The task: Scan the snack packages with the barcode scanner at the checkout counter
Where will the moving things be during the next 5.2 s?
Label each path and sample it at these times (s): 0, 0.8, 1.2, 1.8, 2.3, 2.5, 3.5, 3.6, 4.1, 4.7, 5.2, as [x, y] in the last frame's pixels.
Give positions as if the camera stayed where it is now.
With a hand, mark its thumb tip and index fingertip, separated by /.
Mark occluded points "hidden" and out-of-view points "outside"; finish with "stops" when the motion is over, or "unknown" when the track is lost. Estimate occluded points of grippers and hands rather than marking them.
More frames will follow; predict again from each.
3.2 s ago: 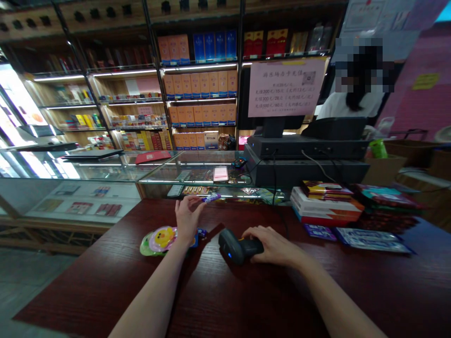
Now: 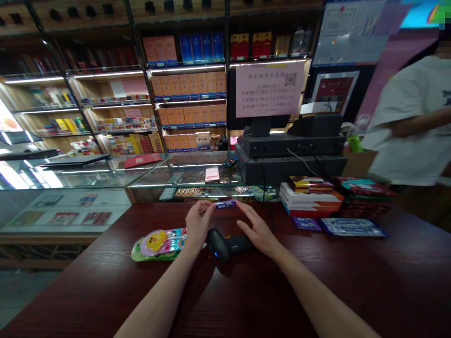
small purple candy stick: [225, 205] [248, 209] [273, 214] [307, 217] [307, 216] [308, 216] [311, 218] [310, 218] [305, 219] stops
left hand: [214, 205]/[212, 206] [234, 212]/[237, 206] [258, 217]/[261, 213] [293, 220]/[292, 214] [295, 218]/[294, 214] [295, 218]/[294, 215] [295, 219]/[294, 214] [294, 219]/[293, 214] [271, 214]/[273, 211] [217, 212]/[220, 209] [199, 226]/[201, 222]
right hand: [238, 221]/[234, 201] [261, 212]/[258, 208] [285, 217]/[282, 212] [318, 221]/[314, 216] [319, 220]/[315, 217] [319, 220]/[314, 217] [323, 221]/[318, 217] [323, 221]/[318, 216] [300, 220]/[293, 214] [254, 217]/[248, 214] [228, 221]/[223, 220]

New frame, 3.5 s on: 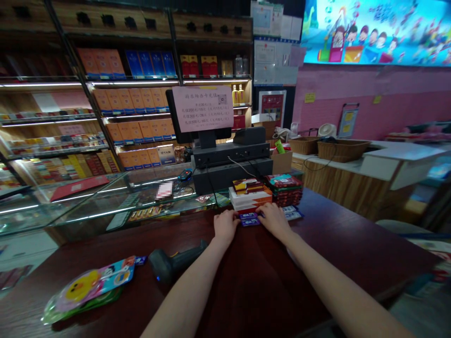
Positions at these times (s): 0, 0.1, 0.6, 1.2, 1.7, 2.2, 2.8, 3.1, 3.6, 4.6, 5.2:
small purple candy stick: [140, 260] [140, 260] [140, 260] [140, 260] [140, 260] [143, 258] [160, 240] [166, 237] [174, 230] [168, 230] [167, 228]
left hand: [238, 220]/[238, 216] [237, 220]/[237, 216] [215, 221]/[218, 217] [162, 231]/[167, 227] [144, 252]/[147, 247] [142, 261]/[146, 250] [161, 242]/[161, 226] [162, 243]/[162, 226] [162, 241]/[162, 228] [154, 237]/[157, 230] [152, 235]/[156, 225]
right hand: [260, 216]/[257, 213] [259, 216]/[256, 213] [241, 220]/[236, 216] [200, 227]/[195, 225] [174, 238]/[170, 238] [162, 245]/[159, 246] [165, 240]/[164, 237] [170, 238]/[169, 235] [182, 233]/[181, 228] [180, 233]/[176, 230] [175, 230]/[177, 227]

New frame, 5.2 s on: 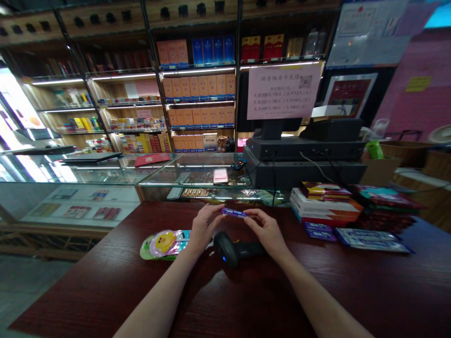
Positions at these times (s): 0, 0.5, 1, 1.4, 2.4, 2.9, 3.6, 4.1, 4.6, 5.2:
black handheld barcode scanner: [235, 251] [235, 251] [235, 251] [235, 251] [234, 250] [251, 232] [246, 238] [256, 232] [256, 234] [237, 254]
small purple candy stick: [234, 213] [233, 216] [238, 217] [235, 215] [207, 201] [208, 202] [208, 203] [208, 203] stops
left hand: [221, 216]/[224, 207] [223, 219]/[224, 210] [225, 222]/[232, 216] [220, 217]/[227, 210] [194, 206]/[200, 199] [195, 207]/[202, 201] stops
right hand: [245, 218]/[243, 215] [244, 218]/[243, 219] [246, 215]/[244, 218] [243, 218]/[240, 216] [246, 260]/[235, 241] [258, 247]/[250, 228] [256, 253]/[247, 232] [265, 248]/[255, 229] [265, 251]/[254, 232] [249, 268]/[239, 246]

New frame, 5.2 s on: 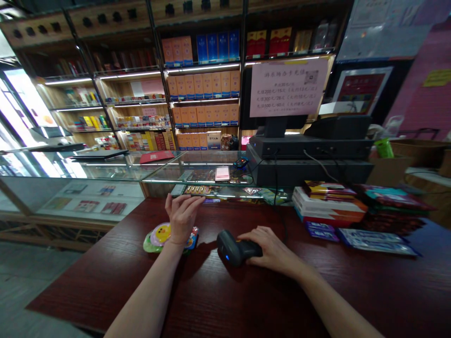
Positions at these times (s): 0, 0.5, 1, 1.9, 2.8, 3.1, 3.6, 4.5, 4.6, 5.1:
small purple candy stick: [211, 201] [226, 206] [242, 215] [247, 218] [292, 222] [314, 227] [324, 229] stops
left hand: [199, 204]/[204, 198] [212, 207]/[219, 202] [227, 216]/[235, 210] [233, 219]/[242, 213] [278, 223]/[284, 220] [300, 227]/[306, 225] [313, 232]/[318, 226] stops
right hand: [247, 264]/[239, 242] [250, 223]/[245, 212] [250, 218]/[247, 211] [255, 220]/[253, 217] [306, 229]/[301, 219] [322, 231]/[314, 221] [337, 234]/[329, 227] [339, 238]/[334, 231] stops

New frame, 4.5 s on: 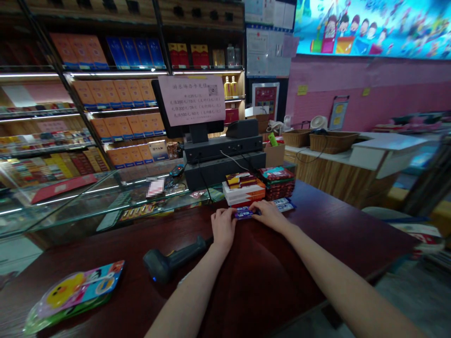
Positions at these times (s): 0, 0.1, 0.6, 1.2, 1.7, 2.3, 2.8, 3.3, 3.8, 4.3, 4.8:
colorful snack package with yellow duck: [80, 288] [80, 288] [80, 288] [80, 288] [80, 288] [80, 288] [80, 288] [87, 287] [118, 256] [148, 235] [150, 224]
left hand: [235, 220]/[237, 212] [235, 220]/[237, 212] [234, 220]/[235, 212] [219, 218]/[222, 211] [177, 220]/[181, 215] [120, 243]/[125, 240] [92, 263]/[95, 260] [75, 282]/[78, 271] [114, 250]/[114, 243] [145, 230]/[141, 223] [142, 223]/[137, 209]
right hand: [254, 215]/[250, 211] [254, 215]/[250, 211] [254, 215]/[250, 212] [240, 216]/[237, 214] [206, 222]/[202, 222] [172, 232]/[170, 233] [138, 247]/[136, 246] [113, 269]/[114, 264] [132, 251]/[132, 249] [158, 246]/[156, 224] [163, 232]/[159, 210]

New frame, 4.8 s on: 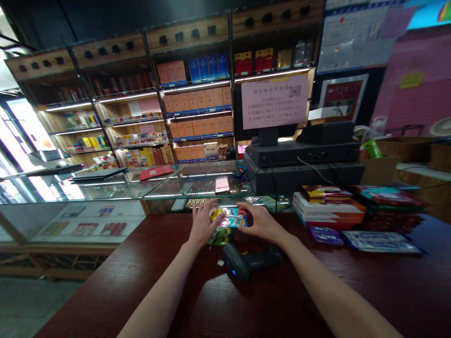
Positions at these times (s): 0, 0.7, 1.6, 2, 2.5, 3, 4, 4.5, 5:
black handheld barcode scanner: [247, 262] [247, 262] [247, 262] [247, 262] [247, 262] [244, 262] [252, 238] [251, 241] [247, 254]
colorful snack package with yellow duck: [227, 217] [235, 212] [234, 219] [220, 210] [202, 207] [198, 208] [207, 211] stops
left hand: [221, 214]/[217, 201] [226, 227]/[225, 207] [225, 223]/[225, 206] [214, 219]/[209, 201] [199, 216]/[193, 199] [193, 217]/[188, 200] [198, 220]/[198, 201] stops
right hand: [241, 228]/[236, 206] [258, 212]/[253, 211] [253, 213]/[249, 221] [254, 214]/[251, 215] [263, 232]/[258, 225] [260, 272]/[246, 251] [263, 249]/[252, 230] [261, 251]/[252, 236] [259, 264]/[246, 239]

